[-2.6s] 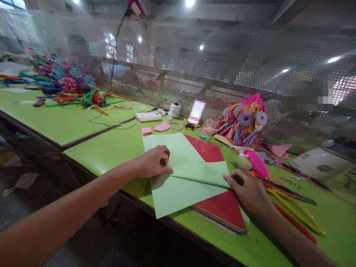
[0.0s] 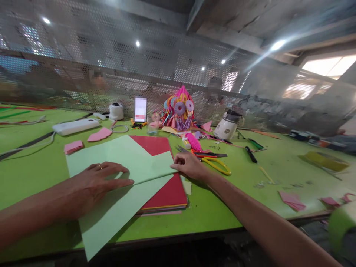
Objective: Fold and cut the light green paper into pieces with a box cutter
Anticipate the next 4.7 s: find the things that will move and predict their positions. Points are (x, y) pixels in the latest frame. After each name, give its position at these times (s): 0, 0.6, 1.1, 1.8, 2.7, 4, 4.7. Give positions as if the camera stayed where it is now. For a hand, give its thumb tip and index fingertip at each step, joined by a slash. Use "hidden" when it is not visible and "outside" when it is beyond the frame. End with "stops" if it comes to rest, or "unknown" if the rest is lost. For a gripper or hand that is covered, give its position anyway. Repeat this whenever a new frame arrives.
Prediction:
left hand: (107, 180)/(132, 183) (103, 185)/(137, 181) (104, 185)/(138, 182) (110, 184)/(141, 180) (103, 189)/(138, 182) (78, 207)/(111, 188) unknown
right hand: (171, 166)/(176, 167) (171, 174)/(163, 175) (178, 166)/(170, 172) (166, 180)/(147, 176) (189, 180)/(174, 172) (144, 199)/(151, 183) (165, 190)/(167, 180)

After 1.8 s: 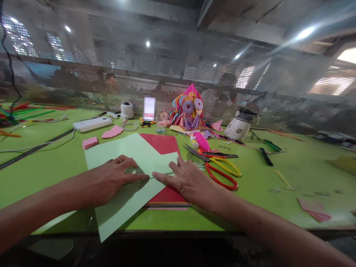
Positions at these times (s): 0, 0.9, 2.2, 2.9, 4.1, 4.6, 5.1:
light green paper sheet: (129, 177) (130, 175) (129, 174) (129, 175) (130, 168) (130, 172) (129, 172)
black and red box cutter: (221, 155) (221, 155) (221, 155) (221, 155) (218, 154) (219, 154) (212, 155)
left hand: (121, 178)/(150, 176) (115, 182)/(147, 178) (95, 196)/(122, 181) unknown
right hand: (173, 177)/(155, 172) (196, 179)/(181, 170) (151, 193)/(159, 179) (171, 187)/(174, 177) (220, 148)/(222, 149) (217, 137)/(220, 135) unknown

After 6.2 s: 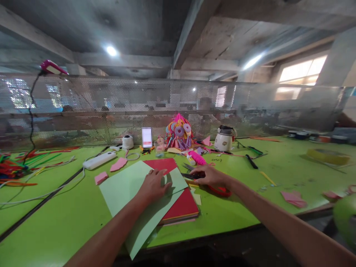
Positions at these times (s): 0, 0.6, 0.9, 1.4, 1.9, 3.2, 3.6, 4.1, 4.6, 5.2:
black and red box cutter: (199, 175) (199, 173) (200, 180) (205, 182) (206, 189) (206, 192) (205, 192) (203, 192) (198, 193) (198, 193)
left hand: (169, 183)/(167, 171) (164, 177)/(164, 182) (163, 178)/(163, 182) (161, 180)/(164, 179) (164, 182)/(168, 179) (164, 182)/(171, 180) (163, 183)/(170, 176) stops
right hand: (196, 182)/(190, 178) (200, 181)/(191, 176) (202, 186)/(192, 182) (205, 188)/(195, 183) (202, 195)/(194, 193) (202, 197)/(194, 193) (200, 197)/(191, 192) (197, 197)/(190, 193) (194, 198)/(188, 195) (194, 199)/(187, 194)

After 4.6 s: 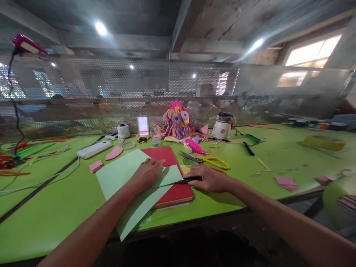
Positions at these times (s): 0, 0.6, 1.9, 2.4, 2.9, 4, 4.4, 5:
black and red box cutter: (194, 179) (193, 179) (201, 177) (196, 179) (195, 181) (190, 184) (187, 185) (186, 184)
left hand: (158, 170)/(164, 161) (158, 170)/(164, 161) (165, 174)/(169, 173) (163, 182)/(167, 185) (161, 182)/(168, 182) (160, 182)/(166, 181) stops
right hand: (189, 184)/(184, 180) (189, 184)/(183, 180) (196, 184)/(194, 182) (196, 185)/(193, 180) (193, 187)/(192, 182) (189, 190)/(190, 185) (187, 190)/(188, 186) (186, 188)/(185, 184)

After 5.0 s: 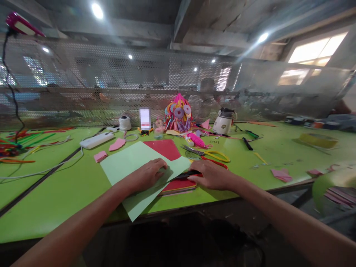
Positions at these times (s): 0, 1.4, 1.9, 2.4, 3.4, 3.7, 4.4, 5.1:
black and red box cutter: (190, 174) (188, 175) (185, 176) (182, 178) (173, 180) (170, 180) (178, 179) (173, 179)
left hand: (163, 172)/(168, 170) (153, 175)/(159, 176) (153, 175)/(158, 175) (153, 174)/(158, 175) (154, 174)/(158, 173) (154, 174)/(158, 172) (150, 177)/(151, 178) (149, 179)/(150, 182)

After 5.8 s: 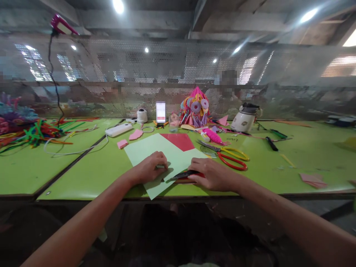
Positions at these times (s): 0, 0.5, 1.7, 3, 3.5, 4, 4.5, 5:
black and red box cutter: (189, 173) (189, 173) (189, 173) (189, 174) (189, 174) (188, 174) (187, 174) (210, 172)
left hand: (166, 169)/(167, 171) (166, 173)/(168, 170) (169, 180)/(168, 170) (170, 179)/(168, 170) (168, 180)/(168, 170) (166, 177)/(168, 170) (167, 174)/(168, 170) (166, 174)/(169, 169)
right hand: (190, 177)/(192, 177) (191, 177)/(189, 176) (190, 176)/(192, 175) (190, 178)/(190, 176) (191, 177)/(190, 176) (190, 177)/(191, 176) (189, 178)/(188, 178) (212, 175)/(208, 173)

